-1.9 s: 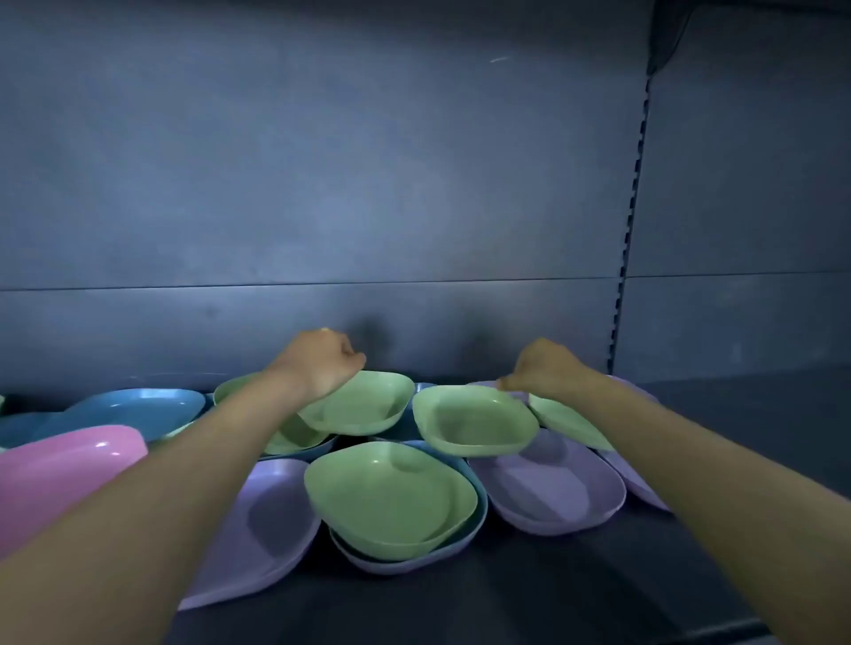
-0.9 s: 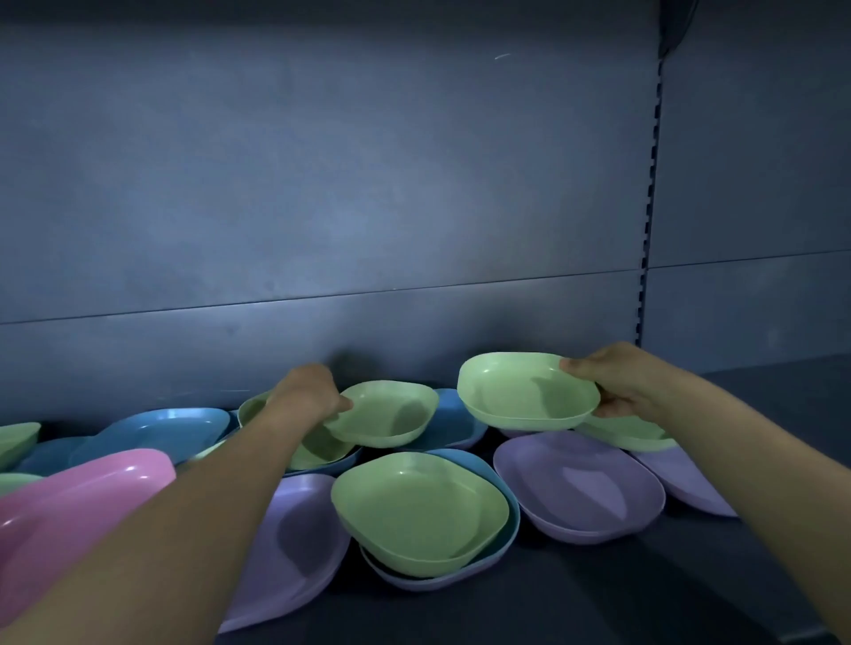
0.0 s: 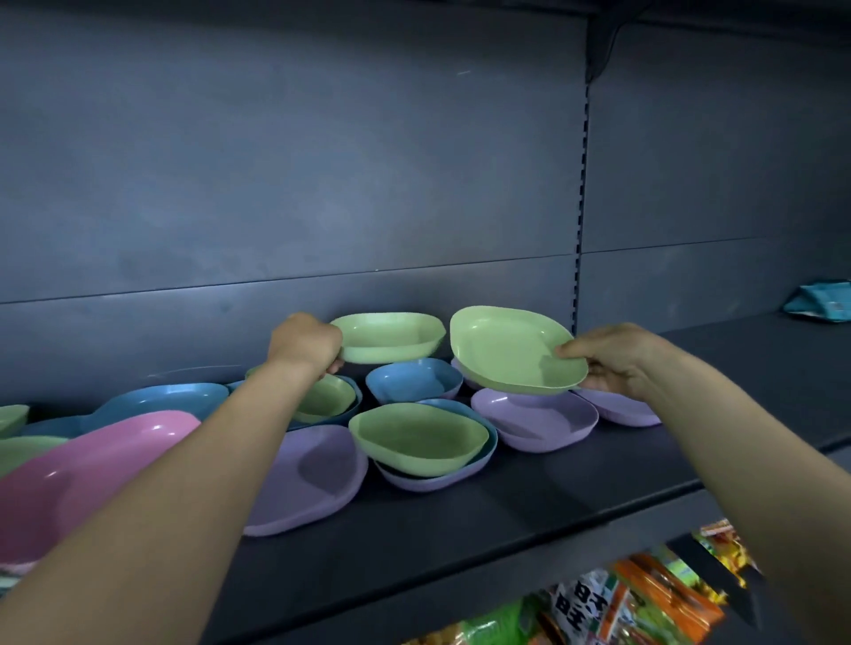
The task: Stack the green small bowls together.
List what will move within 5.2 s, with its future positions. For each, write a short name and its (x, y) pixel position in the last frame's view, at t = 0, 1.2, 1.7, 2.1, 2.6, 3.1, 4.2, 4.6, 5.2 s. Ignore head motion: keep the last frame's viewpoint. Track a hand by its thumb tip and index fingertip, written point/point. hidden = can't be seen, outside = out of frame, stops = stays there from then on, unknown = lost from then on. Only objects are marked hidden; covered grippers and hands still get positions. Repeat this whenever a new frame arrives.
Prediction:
small green bowl: (516, 350) (507, 505) (511, 553) (490, 493) (494, 370) (480, 360) (423, 480) hidden hidden
small green bowl: (387, 336) outside outside hidden hidden hidden hidden hidden hidden
small green bowl: (567, 371) (567, 371) (567, 371) (567, 371) (577, 362) (551, 369) (415, 410) (435, 411) (507, 385)
left hand: (321, 345)/(337, 364) (433, 603)/(441, 580) (403, 574)/(438, 560) (403, 493)/(414, 468) (434, 362)/(451, 368) (436, 349)/(452, 356) (334, 391)/(359, 409) (347, 403)/(371, 417) (378, 434)/(362, 458)
right hand: (553, 359)/(559, 355) (560, 472)/(556, 466) (552, 492)/(545, 507) (547, 481)/(538, 476) (595, 336)/(599, 341) (572, 352)/(578, 355) (475, 395)/(474, 412) (494, 416)/(488, 427) (544, 378)/(548, 386)

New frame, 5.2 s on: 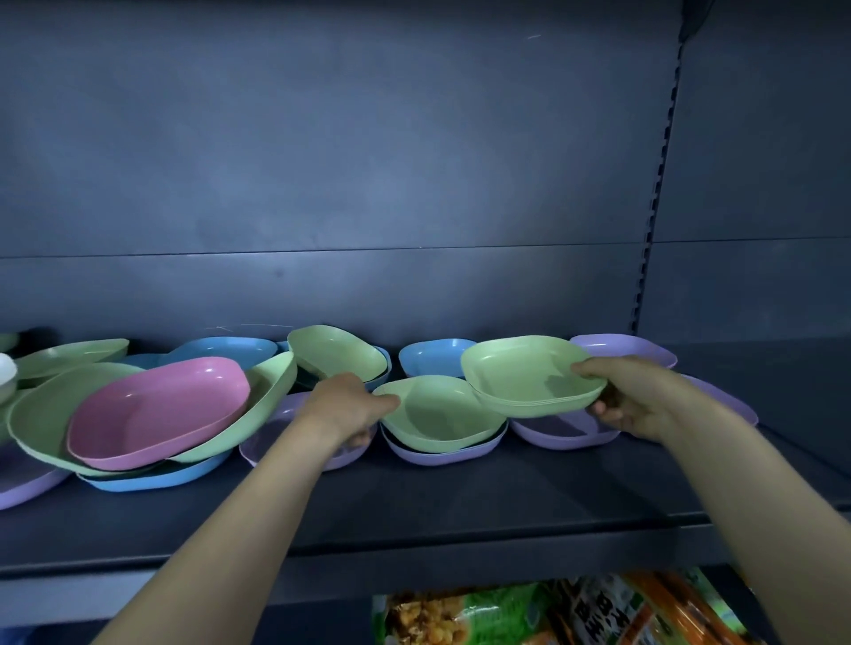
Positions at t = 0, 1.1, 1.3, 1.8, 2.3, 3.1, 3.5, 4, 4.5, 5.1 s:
small green bowl: (532, 375) (487, 340) (470, 335) (455, 343) (446, 344) (444, 339) (479, 364) (526, 473) (556, 538) (506, 560)
small green bowl: (439, 412) (340, 335) (339, 326) (350, 356) (346, 358) (343, 311) (340, 280) (417, 379) (483, 492) (503, 500)
left hand: (390, 404)/(369, 423) (304, 280)/(289, 308) (316, 280)/(299, 305) (326, 326)/(316, 324) (319, 352)/(292, 339) (300, 285)/(296, 288) (282, 274)/(281, 285) (334, 370)/(341, 378) (395, 457)/(406, 474) (422, 479)/(436, 495)
right hand: (571, 373)/(573, 381) (524, 330)/(524, 343) (503, 327)/(503, 339) (486, 334)/(484, 345) (477, 334)/(473, 344) (478, 328)/(474, 342) (520, 341)/(514, 354) (583, 433)/(575, 470) (592, 465)/(565, 510) (565, 490)/(547, 501)

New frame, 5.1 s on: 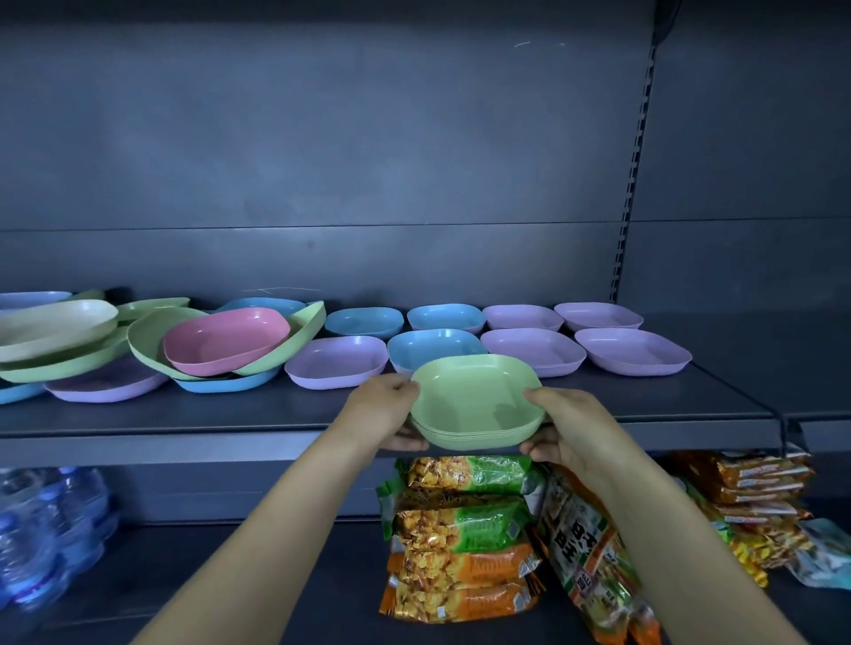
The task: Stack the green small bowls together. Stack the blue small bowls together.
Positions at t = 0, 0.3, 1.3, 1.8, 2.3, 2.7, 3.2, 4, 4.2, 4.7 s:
small green bowl: (475, 398) (397, 382) outside outside outside outside outside outside stops
left hand: (417, 381)/(427, 395) (326, 363)/(345, 380) outside outside outside outside outside outside outside outside
right hand: (520, 390)/(508, 402) (447, 355)/(436, 383) outside outside outside outside outside outside outside outside

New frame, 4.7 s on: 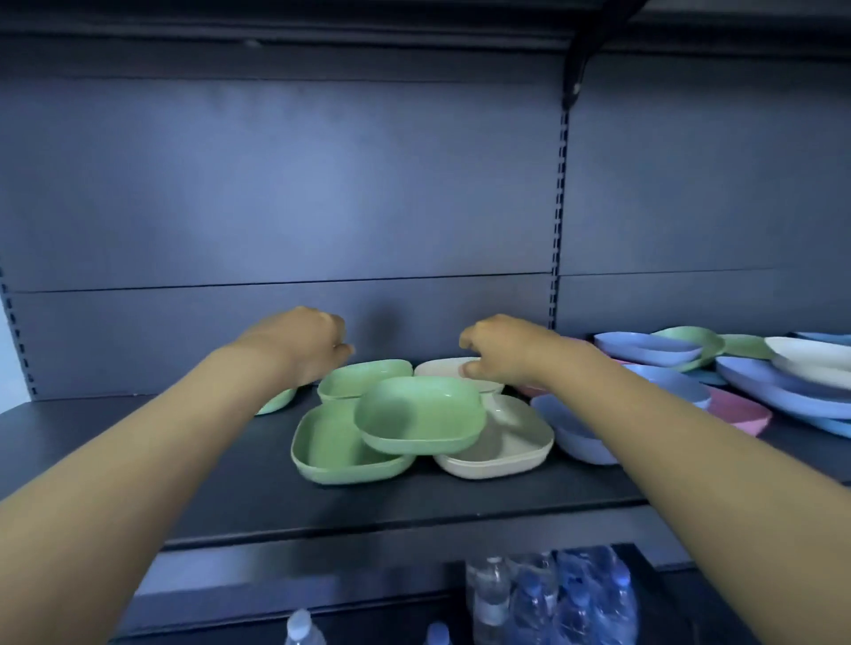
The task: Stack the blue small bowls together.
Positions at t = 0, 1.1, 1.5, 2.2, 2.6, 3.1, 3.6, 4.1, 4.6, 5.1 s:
small periwinkle-blue bowl: (669, 386) (669, 386) (622, 395) (737, 343) (728, 343) (738, 332) (765, 347) (731, 363) (692, 379) (592, 405)
small periwinkle-blue bowl: (648, 348) (648, 348) (648, 348) (648, 348) (621, 351) (628, 327) (681, 355) (627, 387) (618, 413) (620, 443)
left hand: (347, 337)/(331, 342) (600, 360)/(581, 375) (584, 358)/(572, 373) (616, 323)/(587, 336) (605, 337)/(597, 352) (594, 313)/(603, 321) (636, 351)/(652, 359) (579, 384)/(587, 398) (557, 407)/(579, 432) (548, 406)/(557, 425)
right hand: (460, 367)/(470, 355) (713, 374)/(755, 384) (677, 389)/(675, 393) (790, 329)/(799, 339) (778, 333)/(783, 340) (790, 324)/(798, 333) (827, 342)/(829, 347) (787, 360)/(803, 368) (744, 372)/(752, 380) (649, 393)/(653, 398)

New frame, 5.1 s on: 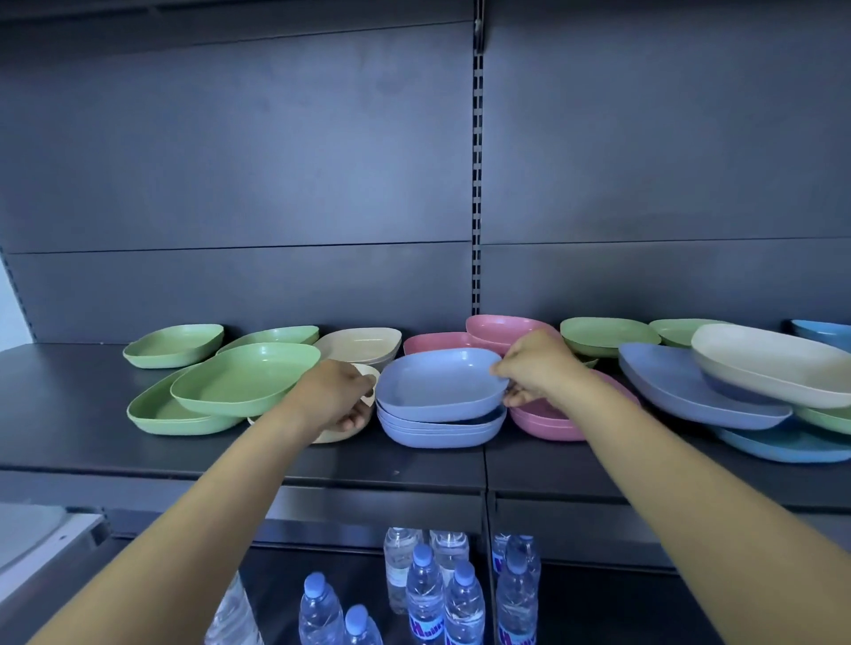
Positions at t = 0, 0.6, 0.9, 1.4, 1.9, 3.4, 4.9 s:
small periwinkle-blue bowl: (441, 383) (440, 393) (441, 388) (474, 355) (573, 366) (560, 373) hidden
small periwinkle-blue bowl: (441, 424) (440, 430) (441, 426) (473, 392) (571, 398) (563, 420) hidden
nested periwinkle-blue bowls: (441, 438) (441, 440) (442, 436) (477, 402) (558, 412) (538, 431) hidden
small periwinkle-blue bowl: (691, 388) (691, 388) (691, 388) (691, 388) (691, 388) (686, 374) outside
left hand: (368, 380)/(368, 399) (379, 400)/(380, 404) (376, 397)/(381, 406) (419, 355)/(425, 362) (513, 361)/(527, 370) (512, 373)/(518, 378) (828, 557)/(820, 516)
right hand: (504, 376)/(502, 382) (488, 388)/(503, 401) (490, 388)/(504, 396) (539, 356)/(526, 350) (681, 372)/(677, 366) (720, 381)/(737, 394) outside

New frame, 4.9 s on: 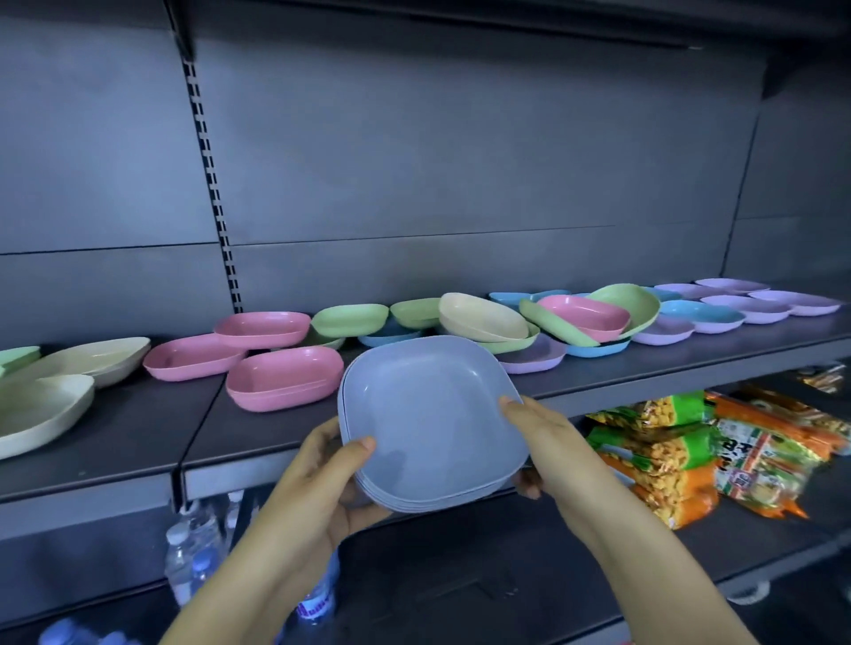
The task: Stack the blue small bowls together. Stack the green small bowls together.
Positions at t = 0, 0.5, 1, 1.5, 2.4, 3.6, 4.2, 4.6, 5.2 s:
small periwinkle-blue bowl: (432, 419) (567, 401) (472, 358) outside outside outside outside outside outside
left hand: (370, 440)/(379, 416) (500, 404)/(498, 389) (393, 356)/(399, 325) outside outside outside outside outside outside
right hand: (497, 400)/(485, 426) (612, 363)/(605, 401) (516, 327)/(502, 336) (117, 364)/(84, 379) outside outside outside outside outside

